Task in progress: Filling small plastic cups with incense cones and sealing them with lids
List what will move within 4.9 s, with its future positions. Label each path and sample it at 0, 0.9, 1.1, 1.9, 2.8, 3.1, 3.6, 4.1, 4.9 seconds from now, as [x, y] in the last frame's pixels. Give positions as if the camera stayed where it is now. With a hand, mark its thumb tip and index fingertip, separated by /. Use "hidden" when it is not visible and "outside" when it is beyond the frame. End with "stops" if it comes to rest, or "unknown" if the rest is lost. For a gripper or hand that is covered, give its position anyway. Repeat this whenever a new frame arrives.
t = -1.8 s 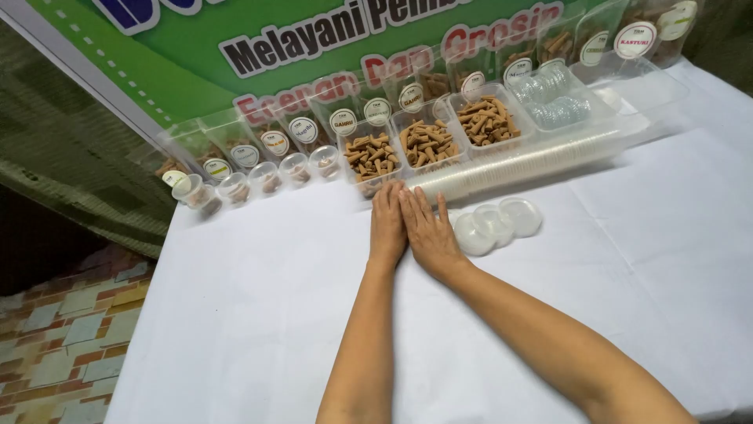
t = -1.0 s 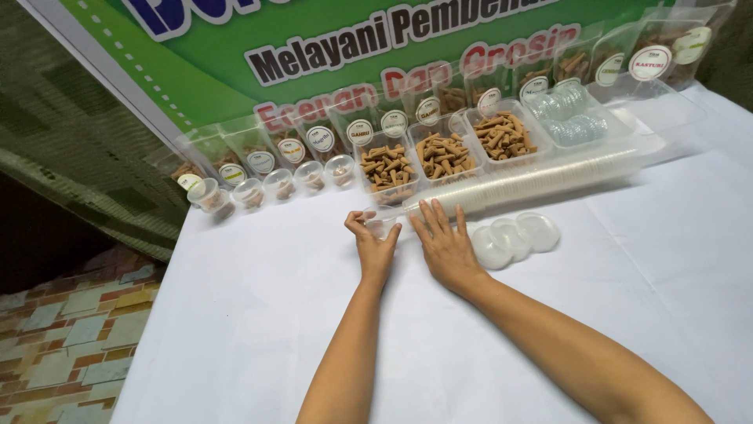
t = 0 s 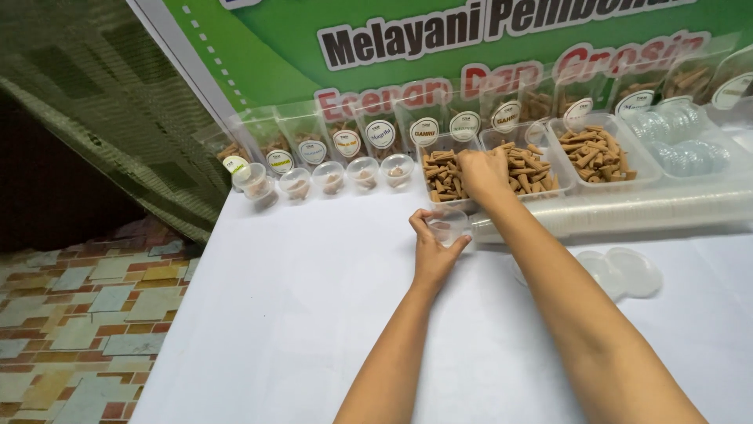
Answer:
left hand: [469, 238]/[432, 215] [477, 247]/[440, 216] [472, 243]/[436, 217] [470, 243]/[435, 216] [472, 240]/[438, 210] [476, 240]/[444, 203] [473, 242]/[439, 207] [472, 242]/[437, 213] [466, 243]/[437, 207]
right hand: [464, 171]/[464, 171] [453, 233]/[452, 230] [454, 199]/[452, 201] [443, 191]/[457, 198] [456, 184]/[457, 181] [454, 214]/[441, 209] [449, 212]/[439, 213] [437, 195]/[448, 206] [436, 196]/[451, 207]

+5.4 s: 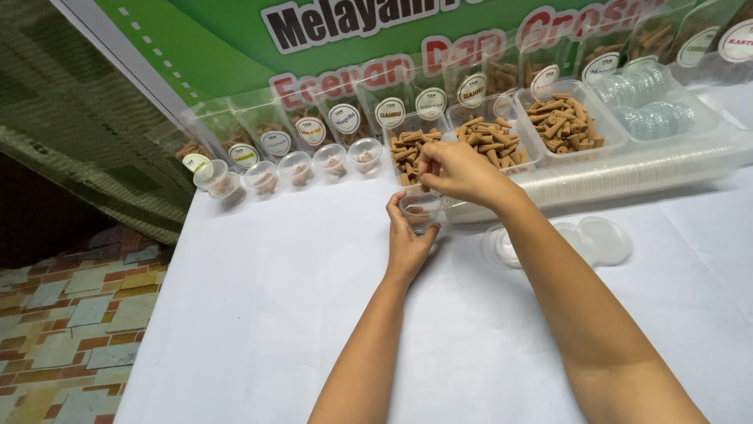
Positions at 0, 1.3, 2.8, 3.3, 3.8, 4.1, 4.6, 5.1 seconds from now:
small clear plastic cup: [420, 211] [420, 212] [416, 214] [415, 216] [416, 218] [417, 227] [435, 259] [438, 257]
round translucent plastic lid: [508, 245] [508, 245] [508, 245] [508, 245] [508, 245] [505, 244] [499, 242] [444, 248]
brown incense cone: [415, 210] [415, 211] [413, 211] [414, 213] [415, 215] [416, 224] [433, 259] hidden
left hand: [439, 227]/[407, 194] [437, 229]/[406, 195] [440, 227]/[407, 195] [441, 225]/[406, 193] [439, 228]/[402, 200] [439, 240]/[401, 211] [458, 281]/[419, 239] [460, 271]/[430, 242]
right hand: [421, 180]/[424, 177] [425, 167]/[430, 173] [424, 210]/[417, 213] [418, 214]/[410, 208] [447, 196]/[440, 188] [481, 259]/[482, 226] [480, 250]/[481, 225] [443, 258]/[448, 221]

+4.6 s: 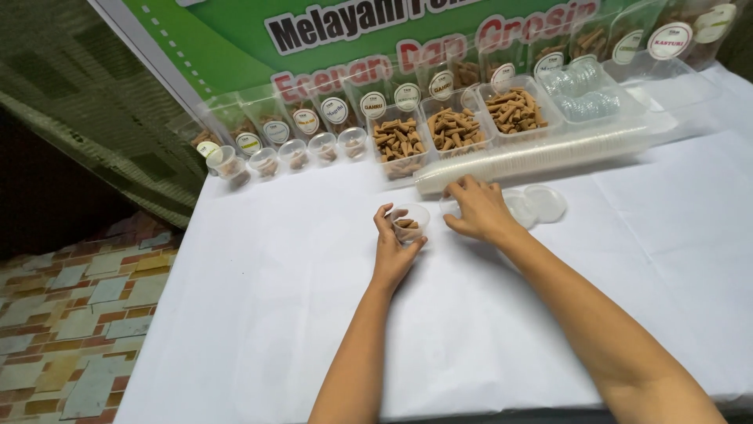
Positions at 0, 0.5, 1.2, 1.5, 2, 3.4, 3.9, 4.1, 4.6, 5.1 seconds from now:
round translucent plastic lid: [461, 210] [411, 210] [400, 213] [400, 219] [399, 228] [402, 218] [399, 218] [398, 222] [400, 222] [402, 217]
left hand: [426, 242]/[393, 207] [426, 231]/[401, 208] [399, 218]/[388, 208] [391, 215]/[388, 208] stops
right hand: [446, 217]/[447, 196] [410, 219]/[416, 189] [416, 210]/[410, 202] [413, 212]/[408, 202] [410, 217]/[405, 208] [415, 213]/[412, 200] [413, 217]/[411, 203] [412, 219]/[408, 204] [413, 217]/[409, 204] [417, 214]/[414, 201]

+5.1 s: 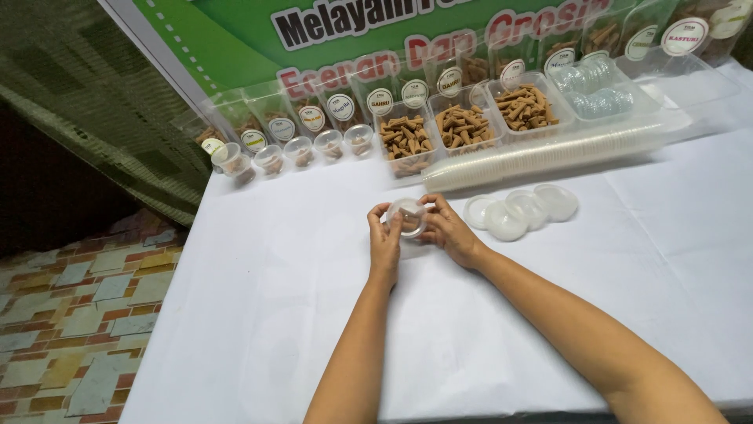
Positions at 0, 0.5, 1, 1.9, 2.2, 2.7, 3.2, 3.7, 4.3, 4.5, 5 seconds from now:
left hand: [397, 212]/[391, 206] [403, 216]/[389, 208] [401, 216]/[392, 211] [401, 215]/[390, 210] [399, 211]/[392, 202] [396, 212]/[388, 203] [401, 211]/[406, 211] [398, 214]/[401, 203] [403, 216]/[390, 209] [396, 212]/[403, 211] [396, 210]/[402, 208]

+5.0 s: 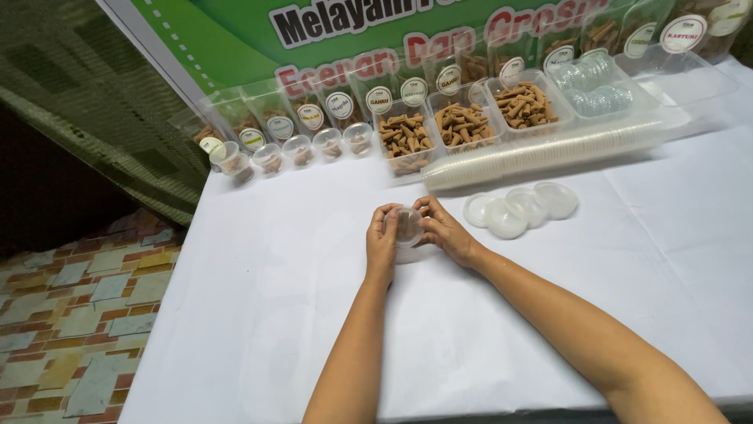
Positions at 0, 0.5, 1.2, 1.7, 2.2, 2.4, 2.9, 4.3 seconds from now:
small clear plastic cup: [406, 226] [407, 224] [407, 227] [406, 227] [405, 225] [408, 218] [407, 226] [386, 218]
round translucent plastic lid: [406, 224] [407, 222] [407, 225] [406, 225] [405, 222] [408, 216] [407, 225] [385, 216]
left hand: [394, 209]/[401, 207] [397, 210]/[394, 202] [397, 210]/[401, 210] [398, 210]/[404, 209] [396, 211]/[398, 205] [398, 215]/[391, 210] [395, 211]/[399, 209] [370, 209]/[375, 204]
right hand: [417, 218]/[413, 206] [418, 215]/[414, 204] [417, 219]/[413, 208] [417, 219]/[413, 208] [418, 215]/[415, 204] [421, 210]/[420, 200] [419, 216]/[416, 205] [398, 215]/[396, 201]

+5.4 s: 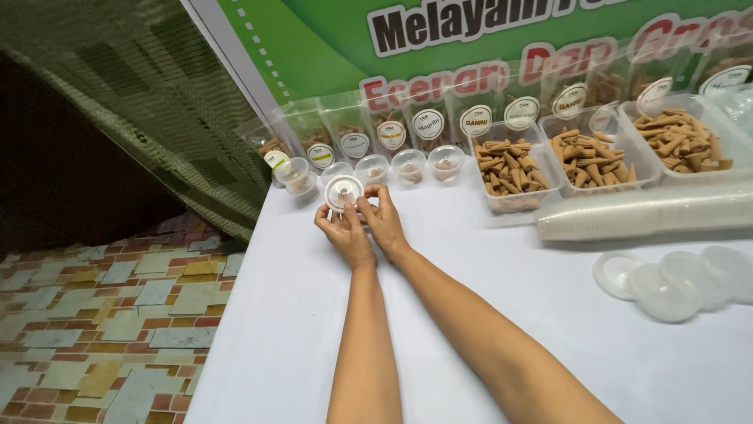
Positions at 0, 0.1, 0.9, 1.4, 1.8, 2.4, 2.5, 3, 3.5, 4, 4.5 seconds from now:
small clear plastic cup: [344, 197] [336, 192] [285, 161] [293, 168] stops
round translucent plastic lid: [344, 192] [336, 187] [282, 155] [290, 161] stops
small clear plastic cup: hidden hidden hidden hidden hidden [562, 236] [562, 236] [562, 236] [549, 240] [537, 243] [489, 243]
left hand: [352, 202]/[331, 205] [343, 199]/[322, 200] [292, 189]/[277, 176] [290, 194]/[272, 189] [348, 223]/[337, 214] [432, 277]/[414, 241] [450, 281]/[431, 245] [539, 262]/[529, 222] [552, 243]/[551, 208] [529, 257]/[517, 216] [511, 250]/[470, 221]
right hand: [360, 195]/[364, 190] [351, 194]/[356, 185] [307, 183]/[305, 157] [311, 186]/[310, 160] [356, 222]/[350, 207] [437, 292]/[439, 287] [457, 301]/[462, 300] [517, 286]/[520, 283] [566, 252]/[557, 220] [564, 258]/[556, 224] [547, 255]/[545, 218]

